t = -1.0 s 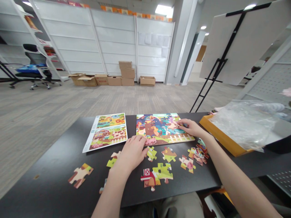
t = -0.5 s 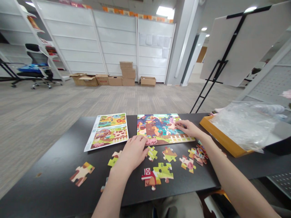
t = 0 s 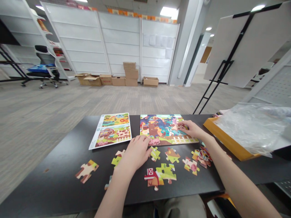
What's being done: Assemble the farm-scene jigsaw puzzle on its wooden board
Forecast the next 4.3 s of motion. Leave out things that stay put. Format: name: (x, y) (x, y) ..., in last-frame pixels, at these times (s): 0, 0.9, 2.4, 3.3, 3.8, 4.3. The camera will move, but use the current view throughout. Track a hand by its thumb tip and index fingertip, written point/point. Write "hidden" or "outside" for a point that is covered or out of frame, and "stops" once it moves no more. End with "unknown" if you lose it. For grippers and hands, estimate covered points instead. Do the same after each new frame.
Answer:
pink pig puzzle piece: (191, 165) (191, 165) (191, 165) (190, 161) (190, 159) (165, 138)
left hand: (151, 148)/(151, 144) (148, 147)/(148, 143) (123, 151)/(122, 152) (149, 158)/(148, 158) (151, 154)/(150, 154) (156, 149)/(156, 139)
right hand: (180, 129)/(178, 126) (184, 128)/(180, 127) (188, 123)/(186, 122) (189, 167)/(188, 161) (188, 166)/(189, 157) (162, 135)/(166, 134)

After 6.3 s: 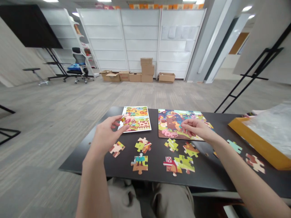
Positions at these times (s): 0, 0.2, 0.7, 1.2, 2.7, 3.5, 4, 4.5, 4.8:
pink pig puzzle piece: (126, 121) (132, 129) (159, 151) (161, 154) stops
cream, brown and yellow-green cow puzzle piece: (117, 148) (117, 148) (117, 148) (117, 147) (165, 132) (170, 134) (172, 134) stops
left hand: (129, 124)/(123, 118) (136, 133)/(134, 126) (157, 156)/(157, 143) (118, 152)/(115, 145) (161, 137)/(165, 130) (166, 139)/(169, 131) (166, 139)/(170, 131) stops
right hand: (181, 126)/(182, 129) (178, 128)/(180, 130) (179, 129)/(180, 131) (179, 129)/(180, 131) (208, 122)/(214, 124) (213, 126)/(215, 129) (211, 129)/(215, 131) (211, 129)/(214, 131) (210, 131)/(214, 132)

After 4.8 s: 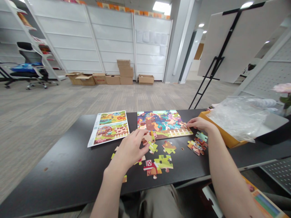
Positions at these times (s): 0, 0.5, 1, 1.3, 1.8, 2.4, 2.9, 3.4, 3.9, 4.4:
cream, brown and yellow-green cow puzzle piece: (149, 137) (149, 138) (150, 137) (150, 138) (153, 139) (168, 125) (185, 122) (183, 123) stops
brown-spotted cow puzzle piece: (183, 125) (183, 125) (182, 123) (181, 121) (173, 142) stops
left hand: (145, 143)/(149, 134) (146, 143)/(149, 132) (147, 144)/(149, 133) (147, 143)/(150, 133) (151, 144)/(154, 134) (159, 144)/(162, 127) (155, 142)/(157, 129) (153, 143)/(156, 132) stops
right hand: (184, 126)/(188, 127) (184, 128)/(188, 127) (183, 126)/(187, 126) (182, 123)/(186, 124) (177, 135)/(176, 135) (172, 126)/(171, 123) (187, 121)/(187, 120) (184, 124)/(184, 122) stops

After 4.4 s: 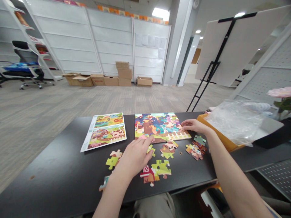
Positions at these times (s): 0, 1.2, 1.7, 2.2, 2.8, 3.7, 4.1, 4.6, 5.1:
brown-spotted cow puzzle piece: (170, 145) (174, 145) (174, 144) (175, 138) (178, 120) (177, 121) stops
left hand: (150, 150)/(153, 138) (174, 152)/(169, 146) (172, 149)/(169, 146) (173, 143)/(171, 133) (163, 143)/(161, 127) (151, 141)/(149, 128) (152, 142)/(152, 129) (152, 144)/(153, 133) (152, 144)/(154, 134)
right hand: (182, 128)/(181, 126) (179, 121)/(179, 124) (179, 121)/(180, 123) (176, 136)/(173, 134) (180, 118)/(180, 118) (179, 120)/(179, 120) (178, 120)/(178, 120) (178, 121)/(178, 121) (177, 122)/(176, 122)

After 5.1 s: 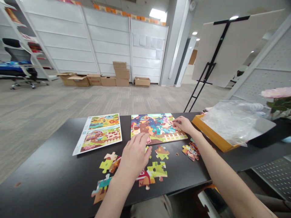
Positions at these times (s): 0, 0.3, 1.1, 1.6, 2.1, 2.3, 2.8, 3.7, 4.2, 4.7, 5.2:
left hand: (148, 146)/(150, 135) (148, 145)/(149, 136) (131, 142)/(132, 137) (136, 143)/(137, 139) (137, 143)/(138, 138) (137, 143)/(138, 137) (138, 144)/(139, 138) (137, 145)/(138, 140) (137, 145)/(138, 141) (137, 146)/(138, 141) (135, 143)/(136, 139)
right hand: (174, 123)/(173, 123) (176, 121)/(174, 122) (172, 120)/(172, 121) (166, 128)/(165, 122) (167, 129)/(164, 121) (167, 128)/(164, 121) (168, 127)/(165, 121) (174, 123)/(171, 124) (175, 124)/(172, 126) (174, 124)/(171, 124) (169, 127)/(166, 124)

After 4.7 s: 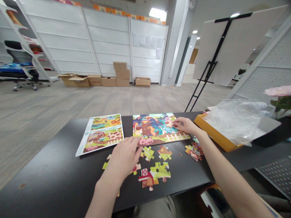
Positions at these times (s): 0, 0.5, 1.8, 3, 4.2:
green and cream puzzle piece: (106, 163) hidden (111, 162) (158, 136) (165, 125)
left hand: (139, 146)/(140, 142) (137, 144)/(138, 140) (116, 165)/(109, 160) (155, 143)/(157, 129) (150, 142)/(152, 131)
right hand: (175, 124)/(173, 124) (171, 127)/(167, 124) (166, 128)/(164, 127) (162, 137)/(161, 137) (169, 128)/(168, 125)

